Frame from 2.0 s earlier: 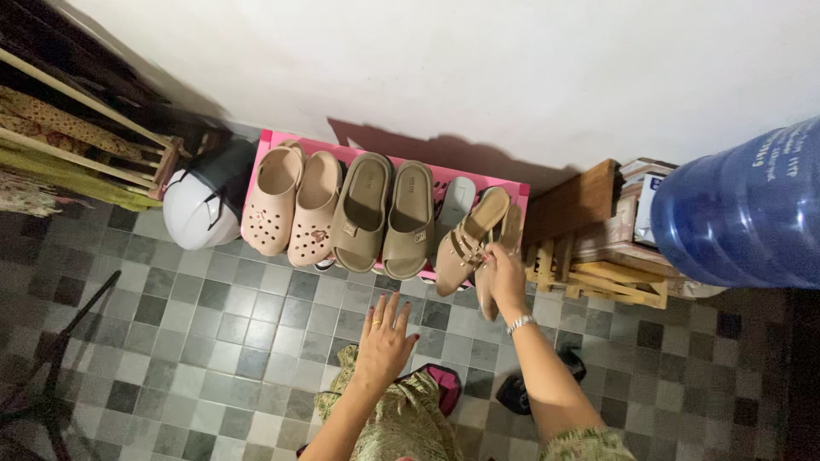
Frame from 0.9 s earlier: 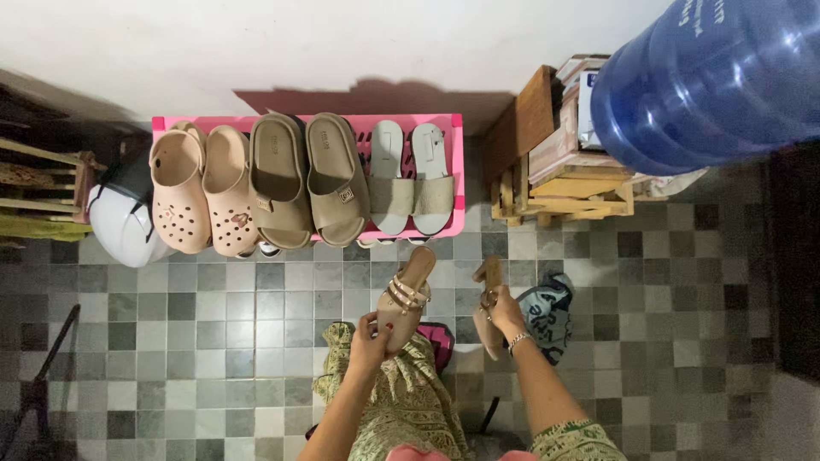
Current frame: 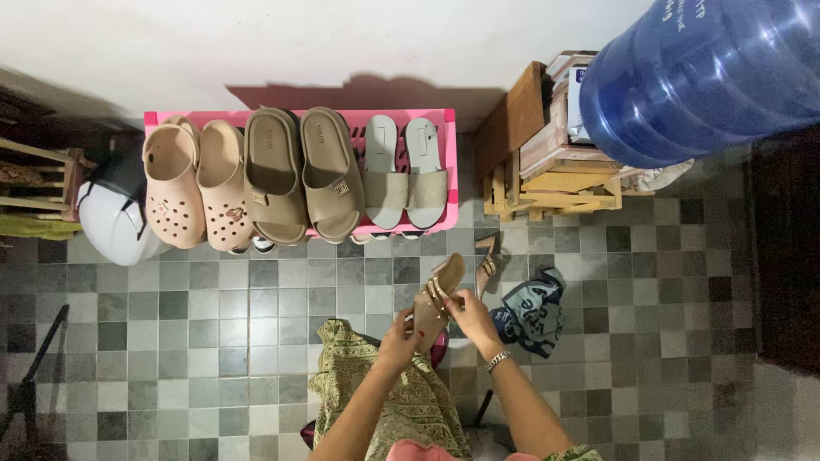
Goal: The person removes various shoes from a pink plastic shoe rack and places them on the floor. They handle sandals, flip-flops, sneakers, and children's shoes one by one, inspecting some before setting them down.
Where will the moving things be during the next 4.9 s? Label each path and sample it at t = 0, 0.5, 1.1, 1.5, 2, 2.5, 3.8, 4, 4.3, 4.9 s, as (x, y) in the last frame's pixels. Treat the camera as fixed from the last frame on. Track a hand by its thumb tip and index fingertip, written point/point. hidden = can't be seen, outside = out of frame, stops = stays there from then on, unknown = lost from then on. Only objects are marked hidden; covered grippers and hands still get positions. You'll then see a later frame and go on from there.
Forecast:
tan strappy heeled mule: (436, 302) (461, 294) (470, 252) stops
olive thick-soled slide: (331, 174) (331, 174) (331, 174) (331, 174) (335, 192) (356, 243) (394, 269) stops
olive thick-soled slide: (275, 175) (275, 175) (275, 175) (275, 175) (264, 175) (294, 196) (359, 317) (362, 315) (369, 313) (421, 305)
left hand: (419, 334)/(413, 310) (395, 321)/(379, 297) (350, 320)/(335, 299) (314, 312)/(302, 293) (276, 248)/(267, 223) (287, 223)/(291, 213) (351, 342)/(353, 332) (356, 338)/(359, 331) (369, 329)/(371, 326) (371, 333)/(362, 304)
right hand: (447, 301)/(454, 299) (466, 292)/(470, 286) (421, 272)/(420, 266) (339, 212)/(333, 180) (347, 229)/(349, 213) (373, 279)/(374, 262) (420, 343)/(423, 332) (421, 354)/(422, 344) (427, 352)/(430, 343) (427, 347)/(428, 340)

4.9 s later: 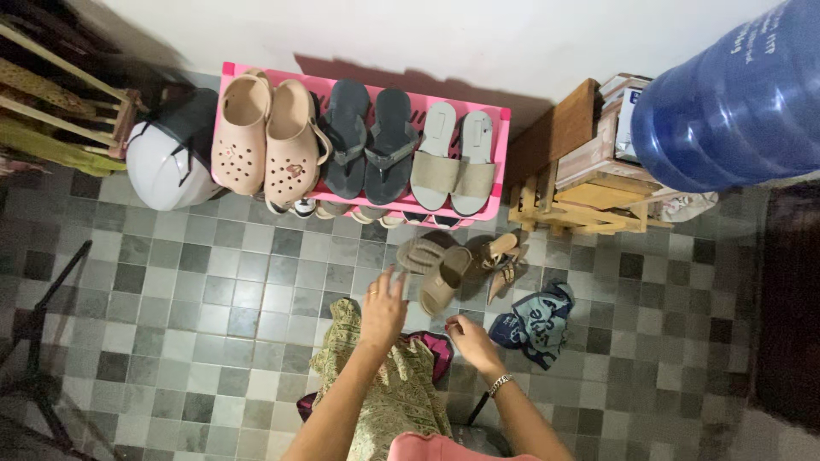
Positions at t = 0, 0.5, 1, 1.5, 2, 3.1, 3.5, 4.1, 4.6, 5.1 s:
pale pink clog: (292, 143) (292, 143) (298, 150) (310, 149) (343, 210) (447, 291) (446, 245) stops
pale pink clog: (241, 133) (241, 133) (241, 133) (241, 133) (253, 135) (339, 284) (375, 287) (424, 287) (367, 325) (367, 325)
left hand: (406, 301)/(402, 272) (337, 294)/(324, 262) (255, 257)/(236, 226) (247, 236)/(235, 206) (264, 169)/(259, 157) (347, 309)/(338, 299) (382, 312)/(376, 308) (392, 311)/(395, 297) (356, 297)/(354, 277) (345, 277)/(344, 260)
right hand: (450, 327)/(450, 321) (399, 300)/(401, 293) (301, 200)/(292, 182) (281, 181)/(283, 169) (318, 237)/(320, 223) (431, 308)/(441, 293) (456, 320)/(465, 306) (458, 290)/(464, 278) (461, 219)/(464, 211) (461, 204)/(468, 205)

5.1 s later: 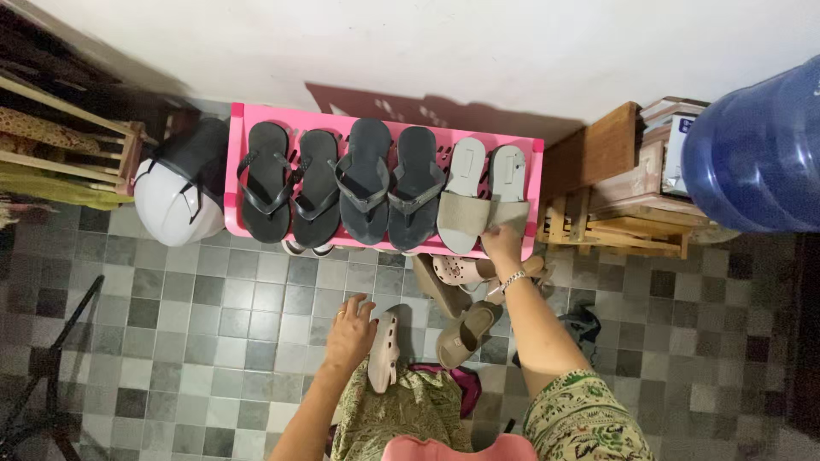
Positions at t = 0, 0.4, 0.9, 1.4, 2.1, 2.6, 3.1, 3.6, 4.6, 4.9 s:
light gray slide with beige strap: (507, 199) (506, 203) (499, 199) (503, 222) (502, 295) (515, 307) stops
light gray slide with beige strap: (463, 195) (463, 195) (463, 195) (463, 193) (435, 267) (463, 319) (488, 343) (470, 322) stops
dark gray wide-strap flip-flop: (415, 187) (415, 187) (415, 187) (415, 187) (415, 187) (415, 187) (415, 187) (415, 187) (424, 191) (427, 202)
left hand: (372, 323)/(371, 304) (389, 321)/(387, 304) (437, 274)/(426, 257) (457, 239)/(449, 239) (414, 316)/(413, 309) (452, 366)/(453, 361) (444, 369)/(431, 358) (397, 347)/(386, 335) (350, 309)/(346, 300) (361, 274)/(350, 262)
right hand: (485, 235)/(492, 235) (510, 239)/(524, 241) (499, 239)/(501, 248) (511, 265)/(508, 271) (519, 337)/(510, 350) (495, 349)/(481, 350) (488, 366)/(488, 372) (468, 340)/(466, 336) (426, 237)/(433, 239) (442, 247)/(447, 253)

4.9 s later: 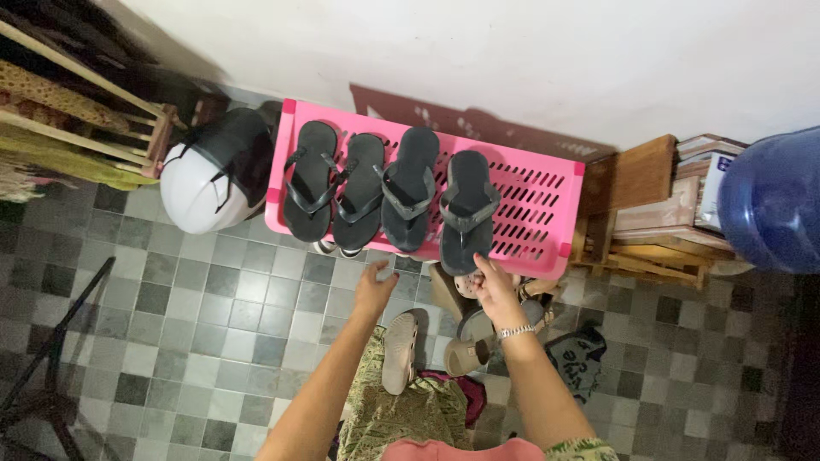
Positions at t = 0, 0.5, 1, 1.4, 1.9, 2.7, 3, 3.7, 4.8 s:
dark gray wide-strap flip-flop: (468, 213) (475, 230) (478, 275) (463, 329) (422, 303) (398, 266) stops
dark gray wide-strap flip-flop: (410, 188) (422, 190) (402, 262) (375, 322) (374, 335) (364, 298) (343, 322) stops
left hand: (395, 278)/(384, 264) (423, 236)/(413, 231) (404, 319)/(403, 305) (380, 378)/(382, 375) (376, 391)/(378, 391) (376, 358)/(381, 358) (379, 371)/(376, 363) (347, 406)/(347, 397) (317, 361)/(323, 356)
right hand: (478, 257)/(482, 263) (493, 271)/(491, 277) (515, 325)/(516, 327) (494, 355)/(504, 362) (467, 341)/(472, 337) (461, 364)/(458, 356) (457, 365)/(454, 357) (456, 357)/(452, 350) (401, 286)/(399, 283)

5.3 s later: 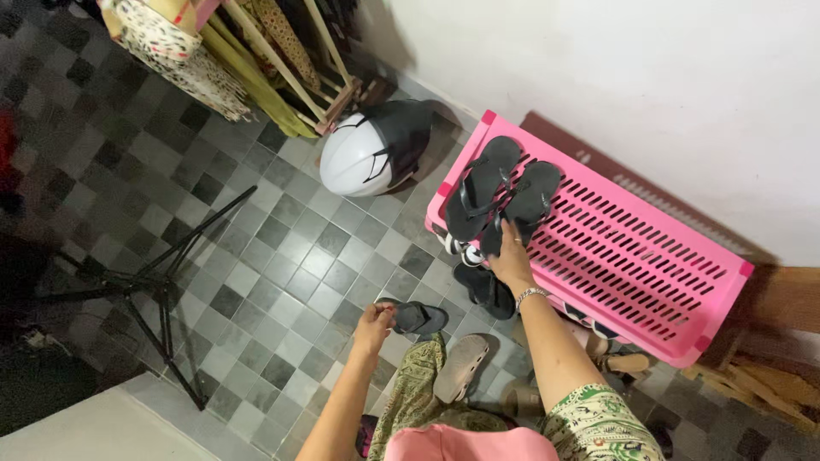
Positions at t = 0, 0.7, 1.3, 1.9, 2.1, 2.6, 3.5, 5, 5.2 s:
black thin-strap flip-flop: (521, 209) (448, 275) (405, 271) stops
black thin-strap flip-flop: (482, 188) (482, 188) (475, 189) (494, 213) (441, 252) (414, 270) (376, 295) stops
left hand: (388, 311)/(392, 308) (418, 295)/(420, 291) (402, 311)/(394, 306) (370, 322)/(373, 320) (376, 320)/(378, 317) (379, 326)/(381, 323) (464, 371)/(462, 367) (482, 447)/(483, 436) (474, 366)/(473, 357)
right hand: (492, 256)/(506, 222) (453, 312)/(447, 298) (464, 247)/(465, 236) (470, 233)/(482, 219) (439, 277)/(439, 261) (430, 337)/(421, 308) (542, 407)/(539, 396) (536, 411)/(530, 402) (541, 394)/(536, 386)

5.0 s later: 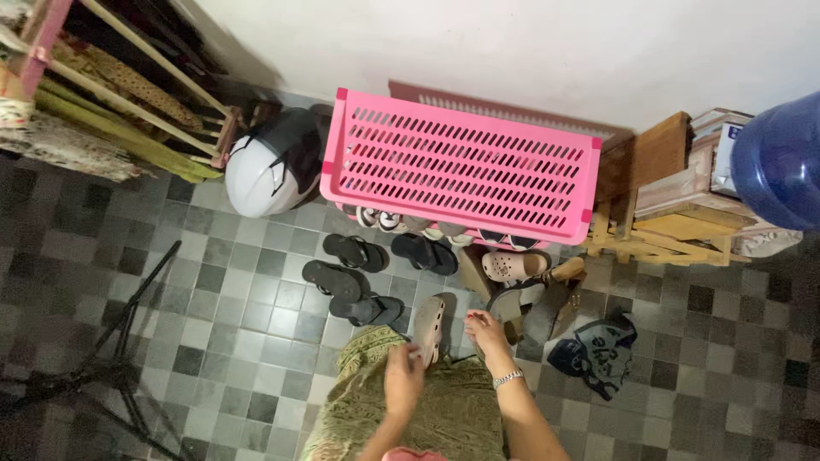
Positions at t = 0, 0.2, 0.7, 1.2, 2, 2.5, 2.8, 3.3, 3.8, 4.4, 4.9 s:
black patterned sneaker with white sole: (521, 241) (521, 241) (521, 241) (521, 241) (521, 224) (536, 248) (508, 270) (456, 276) (447, 288) stops
black patterned sneaker with white sole: (491, 236) (491, 236) (491, 236) (491, 236) (491, 236) (491, 236) (491, 236) (491, 236) (482, 220) (498, 221) (526, 262)
left hand: (416, 354)/(414, 344) (378, 285)/(376, 278) (434, 244)/(431, 237) (430, 247)/(431, 239) (442, 270)/(443, 262) (456, 275)/(455, 269) (445, 276)/(445, 272) (412, 253)/(414, 248) (402, 246)/(404, 242) (414, 251)/(412, 247) (375, 243)/(378, 239)
right hand: (470, 314)/(468, 311) (473, 300)/(471, 297) (486, 266)/(484, 264) (504, 249)/(502, 242) (524, 232)/(522, 232) (547, 261)/(547, 264) (546, 307)/(546, 308) (490, 296)/(490, 296) (502, 221)/(503, 220) (520, 222)/(521, 224) (594, 265)/(592, 259)

